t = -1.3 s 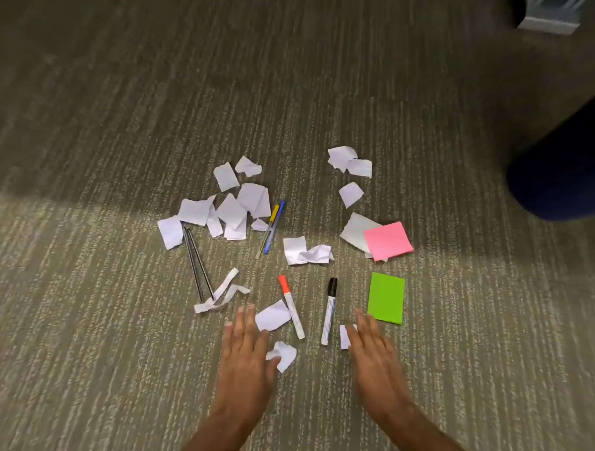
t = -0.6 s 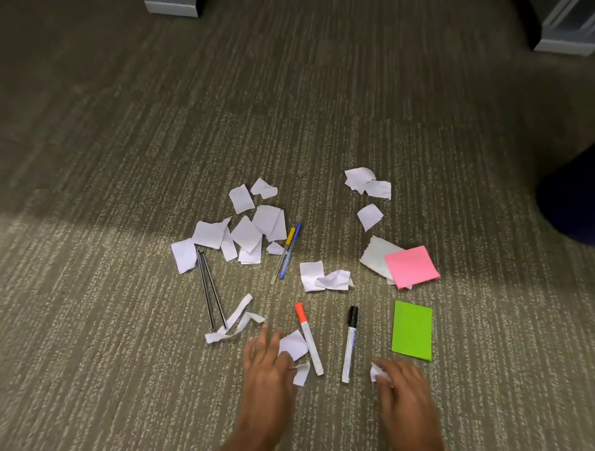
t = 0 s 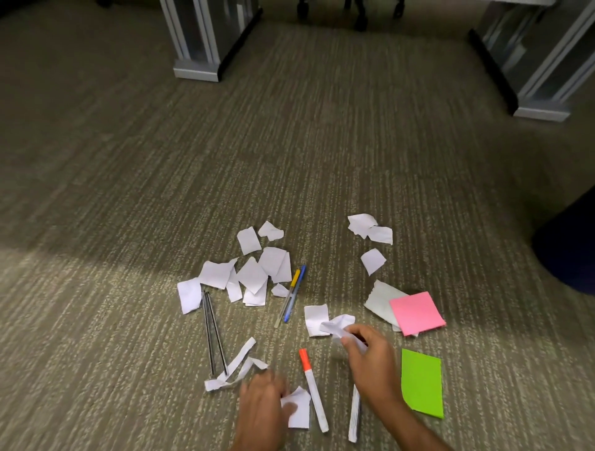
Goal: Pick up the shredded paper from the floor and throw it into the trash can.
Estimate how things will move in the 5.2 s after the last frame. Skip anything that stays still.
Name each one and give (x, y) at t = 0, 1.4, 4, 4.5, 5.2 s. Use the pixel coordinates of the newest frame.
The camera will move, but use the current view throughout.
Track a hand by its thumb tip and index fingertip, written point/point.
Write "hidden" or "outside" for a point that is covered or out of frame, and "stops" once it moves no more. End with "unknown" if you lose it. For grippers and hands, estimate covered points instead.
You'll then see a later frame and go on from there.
bunch of white paper scraps: (296, 407) (250, 348) (203, 270) (201, 269) (204, 263)
bunch of white paper scraps: (342, 333) (326, 326) (355, 369) (363, 379) (348, 346)
left hand: (298, 397)/(292, 388) (243, 353)/(249, 343) (199, 283)/(191, 273) (197, 284)/(194, 285) (207, 269)/(198, 267)
right hand: (346, 338)/(341, 340) (328, 321)/(330, 304) (347, 377)/(343, 353) (359, 378)/(360, 359) (343, 339)/(356, 340)

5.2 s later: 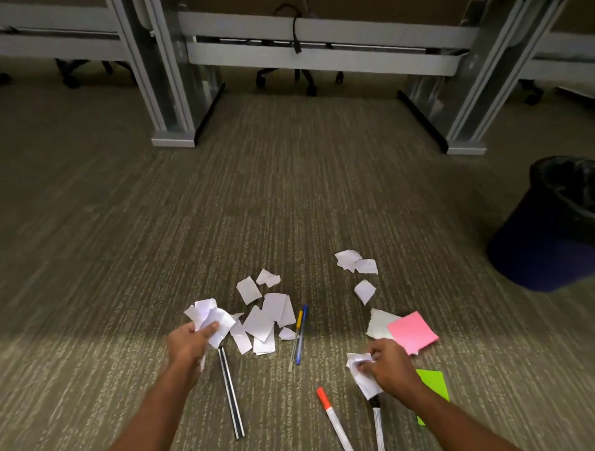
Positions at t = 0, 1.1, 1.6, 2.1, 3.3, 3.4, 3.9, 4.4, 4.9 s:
bunch of white paper scraps: (209, 320) (213, 313) (237, 336) (237, 341) (255, 331) (257, 330) (258, 330) (261, 311) (261, 302)
bunch of white paper scraps: (364, 374) (377, 338) (369, 334) (382, 298) (359, 309) (359, 310) (357, 316) (345, 312) (345, 326)
left hand: (220, 324)/(209, 325) (229, 309)/(220, 308) (263, 329)/(244, 326) (257, 336)/(243, 344) (274, 322)/(265, 326) (275, 325)/(263, 328) (275, 328)/(251, 320) (279, 307)/(267, 309) (286, 302)/(269, 300)
right hand: (358, 368)/(370, 366) (381, 322)/(381, 320) (372, 317)/(373, 315) (381, 288)/(385, 276) (361, 291)/(361, 291) (361, 295)/(362, 291) (359, 300)/(360, 296) (346, 298)/(349, 288) (349, 311)/(350, 303)

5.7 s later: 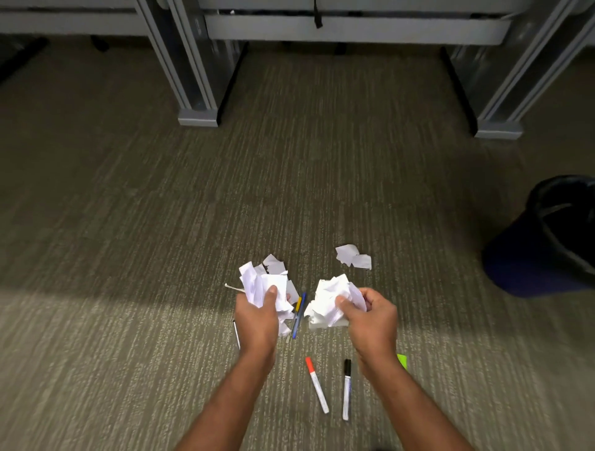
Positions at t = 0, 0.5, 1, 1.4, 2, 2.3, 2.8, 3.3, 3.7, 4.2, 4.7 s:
bunch of white paper scraps: (264, 286) (413, 217) outside outside (558, 250) (558, 250) (558, 250) (558, 250) (558, 250) hidden hidden
bunch of white paper scraps: (334, 301) (471, 238) outside outside (558, 254) (558, 254) (558, 254) (558, 254) (558, 254) hidden hidden
left hand: (273, 287)/(262, 291) (525, 214)/(517, 173) outside outside outside outside (518, 208)/(475, 177) (304, 201)/(260, 152) (269, 234)/(246, 199) (284, 285)/(273, 263) (280, 318)/(280, 317)
right hand: (339, 300)/(343, 299) outside outside outside outside outside (593, 202)/(589, 175) (491, 198)/(507, 163) (399, 227)/(416, 202) (350, 269)/(361, 252) (355, 269)/(362, 259)

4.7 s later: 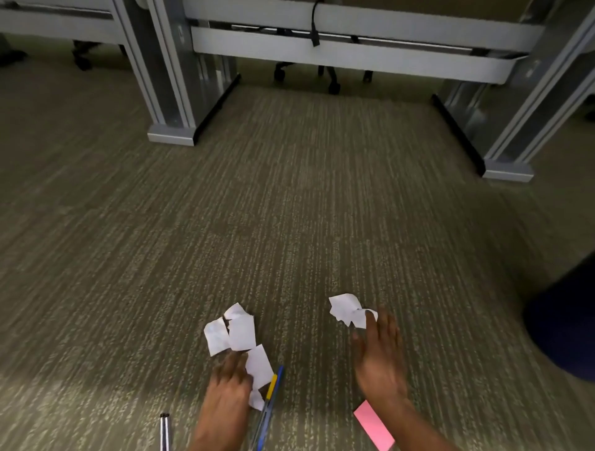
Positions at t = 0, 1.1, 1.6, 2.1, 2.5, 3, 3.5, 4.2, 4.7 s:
small bunch of white paper scraps: (239, 339) (239, 339) (239, 339) (243, 343) (238, 340) (232, 332) (238, 328) (246, 321) (250, 307)
small bunch of white paper scraps: (351, 311) (343, 308) (345, 328) (344, 320) (337, 310) (334, 310) (317, 321) (304, 327) (312, 319)
left hand: (239, 412)/(239, 408) (256, 394)/(249, 377) (252, 399)/(242, 396) (267, 368)/(261, 367) (262, 364)/(253, 359) (237, 341)/(232, 347) (238, 337)/(233, 324) (252, 326)/(246, 325) (259, 318)/(245, 308)
right hand: (359, 333)/(369, 316) (347, 313)/(356, 302) (337, 332)/(340, 331) (347, 322)/(346, 323) (342, 311)/(347, 326) (337, 315)/(335, 314) (311, 327)/(328, 298) (298, 333)/(301, 323) (304, 317)/(308, 300)

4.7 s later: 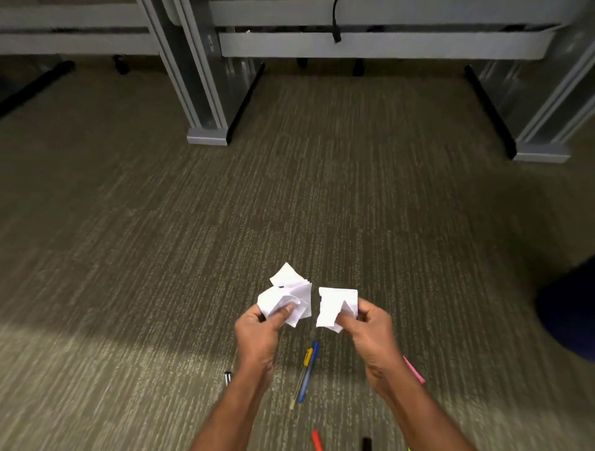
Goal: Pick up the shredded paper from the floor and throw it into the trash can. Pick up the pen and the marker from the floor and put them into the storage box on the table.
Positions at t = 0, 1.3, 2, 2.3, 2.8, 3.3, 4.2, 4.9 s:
small bunch of white paper scraps: (286, 296) outside outside outside stops
small bunch of white paper scraps: (337, 307) outside outside outside stops
left hand: (295, 309)/(285, 301) outside outside outside outside unknown
right hand: (329, 310)/(331, 297) outside outside outside outside unknown

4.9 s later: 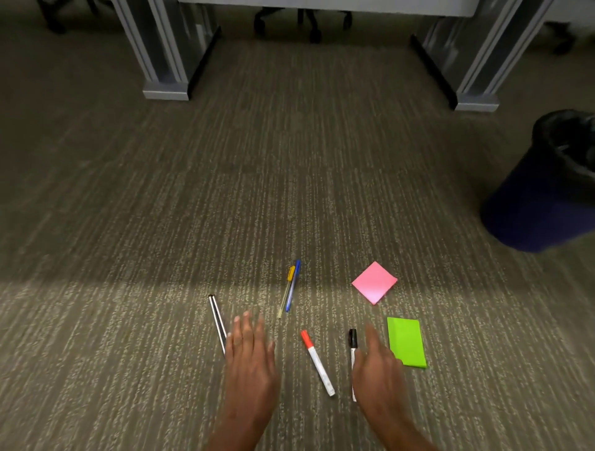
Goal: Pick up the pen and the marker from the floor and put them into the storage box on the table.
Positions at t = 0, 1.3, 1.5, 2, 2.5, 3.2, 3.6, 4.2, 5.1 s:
pair of thin gray pencils: (218, 325) (218, 325) (224, 332) (229, 329) (228, 328) (269, 254) hidden hidden hidden
red-capped white marker: (318, 363) (310, 343) (312, 343) (312, 342) (314, 341) (340, 274) hidden hidden hidden
black-capped white marker: (353, 363) (316, 344) (318, 344) (318, 343) (319, 338) (355, 276) hidden hidden hidden
left hand: (268, 343)/(255, 314) (223, 337)/(224, 314) (222, 353)/(228, 326) (217, 335)/(223, 315) (218, 336)/(222, 333) (283, 267)/(276, 253) unknown
right hand: (359, 356)/(368, 332) (312, 351)/(315, 347) (314, 352)/(317, 349) (316, 351)/(318, 350) (312, 338)/(315, 338) (335, 271)/(343, 274) unknown

